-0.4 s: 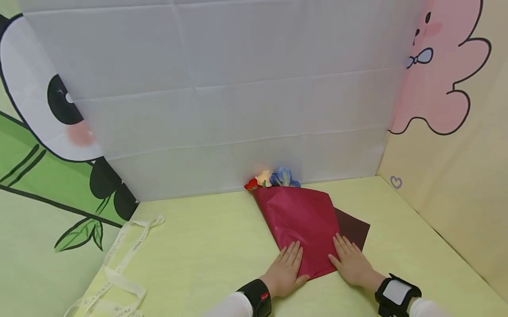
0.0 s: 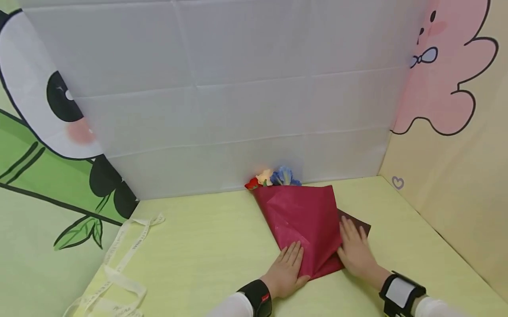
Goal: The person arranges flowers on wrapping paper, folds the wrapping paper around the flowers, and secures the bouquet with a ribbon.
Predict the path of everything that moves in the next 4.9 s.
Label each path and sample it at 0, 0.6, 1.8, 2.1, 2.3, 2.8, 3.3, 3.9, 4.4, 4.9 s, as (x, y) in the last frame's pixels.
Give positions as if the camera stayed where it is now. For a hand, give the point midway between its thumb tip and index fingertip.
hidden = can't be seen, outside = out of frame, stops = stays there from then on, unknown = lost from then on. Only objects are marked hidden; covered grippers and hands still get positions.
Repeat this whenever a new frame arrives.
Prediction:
burgundy and red wrapping paper: (306, 225) (308, 226) (309, 226) (309, 231) (308, 237) (312, 250) (314, 253) (311, 255) (306, 254) (306, 253)
bunch of artificial flowers: (273, 178) (273, 180) (274, 180) (273, 182) (272, 186) (273, 198) (275, 203) (272, 204) (267, 204) (267, 202)
left hand: (299, 261) (297, 260) (275, 222) (275, 226) (275, 232) (264, 230) (259, 221) (249, 220) (290, 288) (286, 289)
right hand: (330, 233) (289, 252) (288, 255) (287, 261) (287, 269) (287, 289) (292, 299) (291, 298) (288, 304) (284, 298)

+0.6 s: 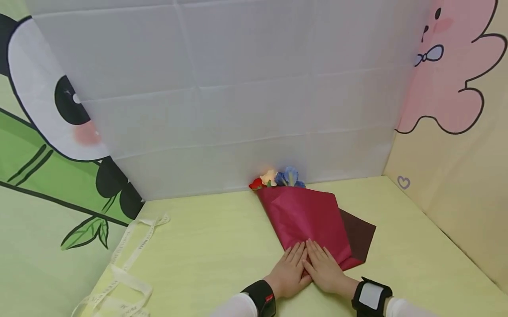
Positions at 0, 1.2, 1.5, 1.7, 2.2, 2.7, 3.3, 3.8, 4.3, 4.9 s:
burgundy and red wrapping paper: (313, 226) (314, 226) (314, 231) (313, 237) (317, 251) (319, 253) (317, 256) (311, 255) stops
bunch of artificial flowers: (277, 180) (278, 181) (277, 182) (276, 187) (277, 198) (280, 203) (277, 204) (271, 203) stops
left hand: (302, 261) (280, 222) (279, 226) (279, 232) (268, 231) (263, 222) (253, 220) (295, 289) (291, 289) unknown
right hand: (294, 252) (293, 256) (292, 262) (292, 270) (292, 290) (298, 300) (296, 298) (294, 304) (289, 298) (289, 299)

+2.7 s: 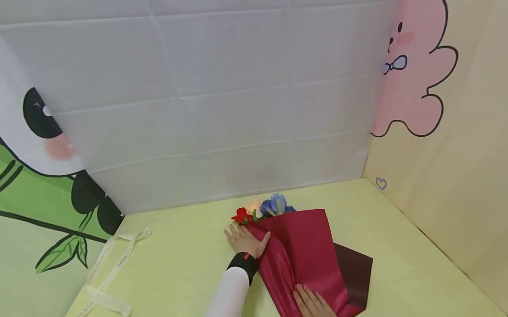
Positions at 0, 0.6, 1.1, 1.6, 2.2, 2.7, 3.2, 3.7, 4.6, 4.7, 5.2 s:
burgundy and red wrapping paper: (304, 256) (302, 259) (296, 258) (296, 258) (296, 258) (296, 257) (295, 258) (294, 255) (293, 255) (294, 255) (292, 251)
bunch of artificial flowers: (264, 209) (261, 210) (255, 210) (255, 209) (254, 207) (254, 207) (254, 208) (255, 204) stops
left hand: (249, 228) (238, 227) (281, 294) (277, 295) unknown
right hand: (284, 305) (283, 304) (280, 310) (275, 305) (275, 305) (275, 304) (274, 304) (272, 298) (272, 298) (272, 298) (269, 292)

